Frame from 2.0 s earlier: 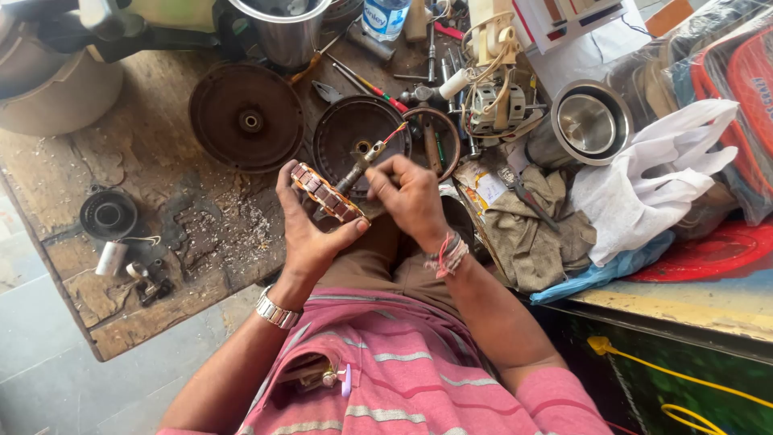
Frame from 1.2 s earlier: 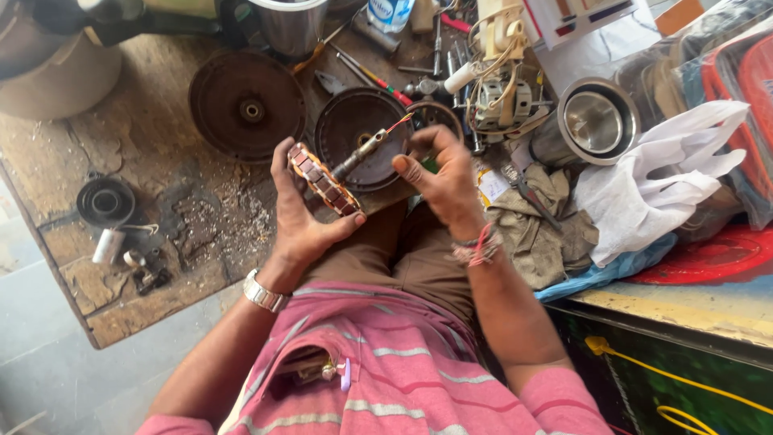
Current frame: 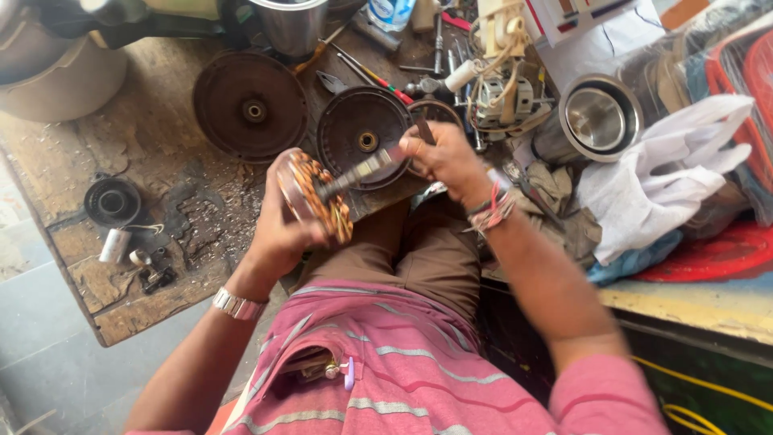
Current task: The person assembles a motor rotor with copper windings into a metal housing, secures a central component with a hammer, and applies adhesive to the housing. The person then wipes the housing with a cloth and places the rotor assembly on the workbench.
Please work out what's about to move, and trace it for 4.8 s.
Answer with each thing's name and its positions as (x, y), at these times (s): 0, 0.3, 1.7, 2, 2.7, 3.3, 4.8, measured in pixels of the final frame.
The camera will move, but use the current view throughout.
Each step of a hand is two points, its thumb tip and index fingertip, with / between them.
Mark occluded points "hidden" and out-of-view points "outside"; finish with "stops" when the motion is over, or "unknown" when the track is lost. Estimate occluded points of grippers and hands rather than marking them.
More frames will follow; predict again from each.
copper-wound motor rotor with shaft: (316, 197) (290, 186) (310, 187) (315, 186) (322, 180) (325, 175) (316, 174)
small green-handled blade: (425, 133) hidden (366, 158) (358, 147) (356, 155) (366, 143) (367, 168)
left hand: (320, 232)/(302, 154) (273, 181)/(296, 173) (324, 202)/(281, 154) (339, 212)/(287, 151) (356, 213)/(287, 147) (359, 213)/(293, 144) (349, 204)/(284, 138)
right hand: (402, 145)/(405, 150) (351, 194)/(361, 197) (367, 160)/(364, 153) (367, 158)/(361, 143) (367, 162)/(366, 153) (369, 162)/(371, 158) (372, 173)/(375, 164)

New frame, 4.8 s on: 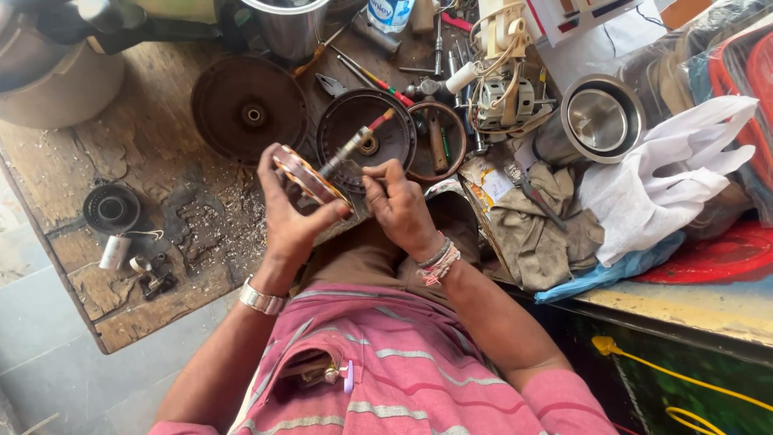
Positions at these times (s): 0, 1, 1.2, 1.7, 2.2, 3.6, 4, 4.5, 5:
copper-wound motor rotor with shaft: (310, 180) (315, 190) (315, 191) (321, 196) (321, 197) (232, 178) (257, 182) (283, 187) (298, 188)
small green-handled blade: (362, 172) (374, 204) (376, 205) (372, 140) (397, 186) hidden hidden hidden hidden
left hand: (344, 210)/(276, 143) (351, 222)/(276, 155) (356, 219)/(283, 159) (304, 206)/(318, 166) (271, 187)/(326, 168) (277, 205)/(204, 150) (297, 207)/(240, 166) (311, 208)/(274, 174) (311, 199)/(324, 199)
right hand: (367, 177)/(370, 168) (354, 166)/(351, 163) (360, 166)/(356, 163) (359, 156)/(356, 151) (381, 148)/(375, 135) (325, 181)/(321, 177) (308, 167)/(307, 158) (326, 165)/(326, 156) (329, 164)/(329, 152)

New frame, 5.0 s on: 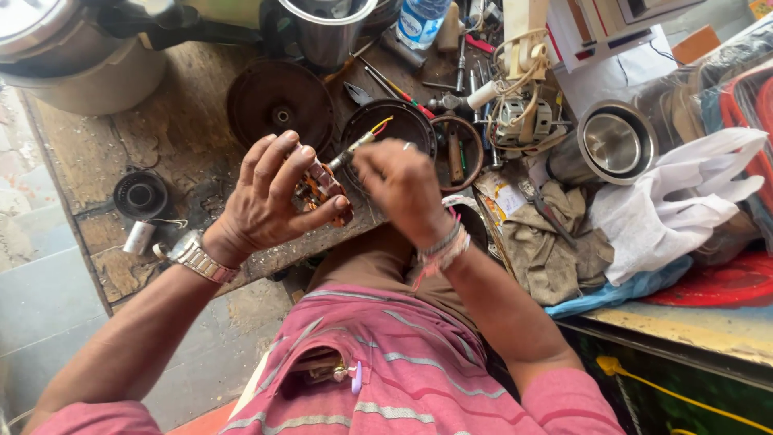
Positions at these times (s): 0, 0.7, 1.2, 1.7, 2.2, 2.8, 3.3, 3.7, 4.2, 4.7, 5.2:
copper-wound motor rotor with shaft: (324, 184) (324, 184) (327, 188) (328, 182) (334, 184) (343, 190) (342, 186) (347, 188) (348, 190) (356, 198) (358, 201)
small green-handled blade: hidden hidden (354, 168) hidden hidden (378, 164) hidden hidden hidden hidden hidden
left hand: (333, 196)/(349, 196) (330, 198)/(364, 218) (338, 199)/(348, 192) (349, 207)/(327, 170) (362, 210)/(320, 159) (372, 222)/(318, 152) (373, 227)/(308, 144) (333, 189)/(337, 173) (327, 180)/(353, 181) (314, 170)/(370, 185) (307, 167)/(381, 182)
right hand: (355, 163)/(356, 152) (356, 161)/(358, 153) (357, 161)/(361, 159) (364, 170)/(364, 157) (369, 173)/(371, 162) (379, 169)/(384, 159) (383, 168)/(386, 157) (385, 174)/(386, 161) (384, 175)/(387, 163) (388, 174)/(391, 164) (394, 178)/(394, 167)

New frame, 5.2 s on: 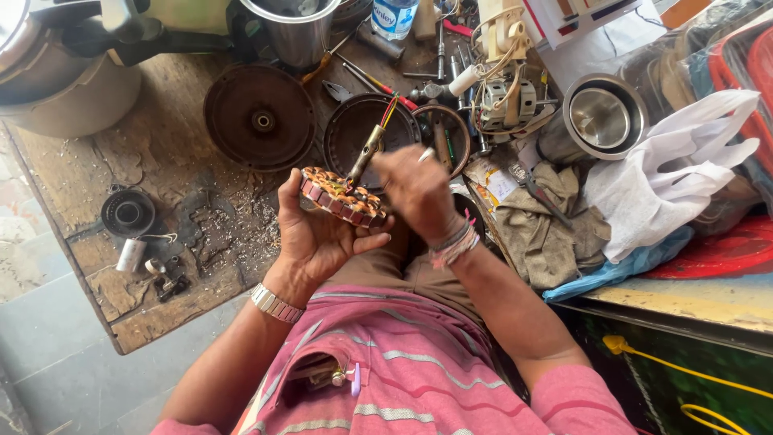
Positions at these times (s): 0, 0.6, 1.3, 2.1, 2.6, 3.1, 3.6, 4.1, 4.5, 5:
copper-wound motor rotor with shaft: (344, 196) (342, 191) (177, 186) (204, 186) (243, 192) (210, 182) (191, 177) (334, 157) (459, 174) (475, 191)
small green-handled blade: hidden hidden (326, 183) (275, 223) stops
left hand: (288, 166)/(366, 174) (282, 166)/(366, 174) (89, 196)/(191, 164) (138, 190)/(203, 157) (195, 191)/(246, 164) (164, 186)/(218, 165) (169, 184)/(189, 159) (359, 243)/(278, 177) (361, 193)/(369, 197) (361, 176)/(354, 167)
right hand: (378, 169)/(377, 158) (376, 171)/(376, 157) (310, 186)/(319, 182) (276, 189)/(274, 181) (287, 169)/(273, 125) (311, 178)/(293, 174) (296, 211)/(269, 187) (398, 154)/(339, 134) (518, 183)/(460, 142) (465, 205)/(507, 145)

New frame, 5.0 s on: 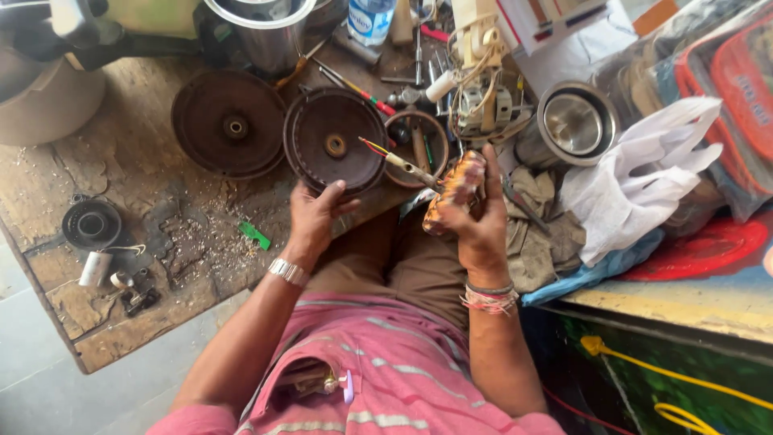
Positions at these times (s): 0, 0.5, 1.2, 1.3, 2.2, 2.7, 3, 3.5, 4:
copper-wound motor rotor with shaft: (454, 193) (413, 171) (388, 165) (386, 166) (345, 183) (342, 185) (340, 186) (341, 196) (324, 209)
maroon round motor housing: (335, 143) (311, 129) (338, 145) (339, 147) (336, 187) (338, 171) (336, 169) (335, 172) (327, 219)
left hand: (339, 179)/(333, 169) (318, 180)/(308, 161) (338, 199)/(327, 170) (338, 200)/(326, 169) (287, 185)/(307, 172) (333, 190)/(291, 152) (331, 192)/(289, 157) (266, 189)/(299, 148) (302, 232)/(316, 216)
right hand: (444, 209)/(485, 145) (379, 209)/(443, 127) (356, 203)/(410, 116) (356, 205)/(405, 116) (416, 163)/(367, 162) (359, 187)/(379, 153) (355, 190)/(378, 154) (359, 198)/(392, 166) (363, 236)/(353, 223)

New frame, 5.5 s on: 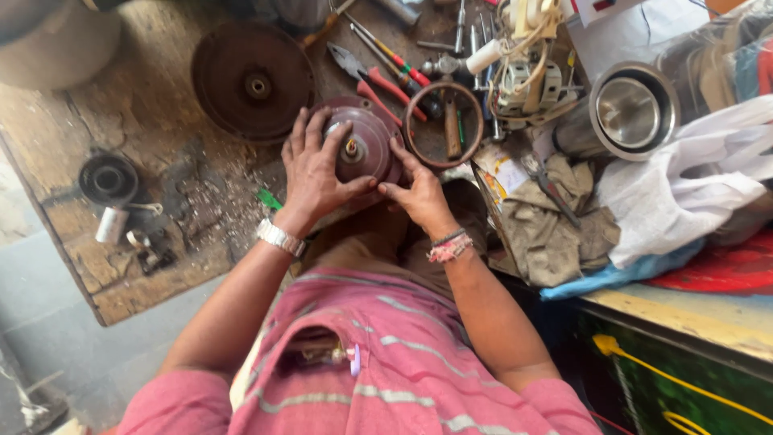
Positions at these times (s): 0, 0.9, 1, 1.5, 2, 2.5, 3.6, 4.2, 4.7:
small green-handled blade: (269, 199) (269, 199) (269, 199) (273, 204) (316, 167) (356, 132) (358, 143) (360, 137) (364, 139)
left hand: (370, 185)/(346, 128) (261, 196)/(258, 183) (246, 205)/(259, 175) (248, 194)/(256, 188) (306, 198)/(318, 183) (357, 188)/(346, 122) (351, 188)/(345, 122) (358, 180)/(343, 115) (362, 175)/(345, 121)
right hand: (380, 190)/(391, 143) (338, 228)/(329, 217) (326, 255)/(304, 240) (312, 238)/(303, 206) (367, 196)/(360, 186) (365, 135)/(360, 126) (366, 149)/(359, 138) stops

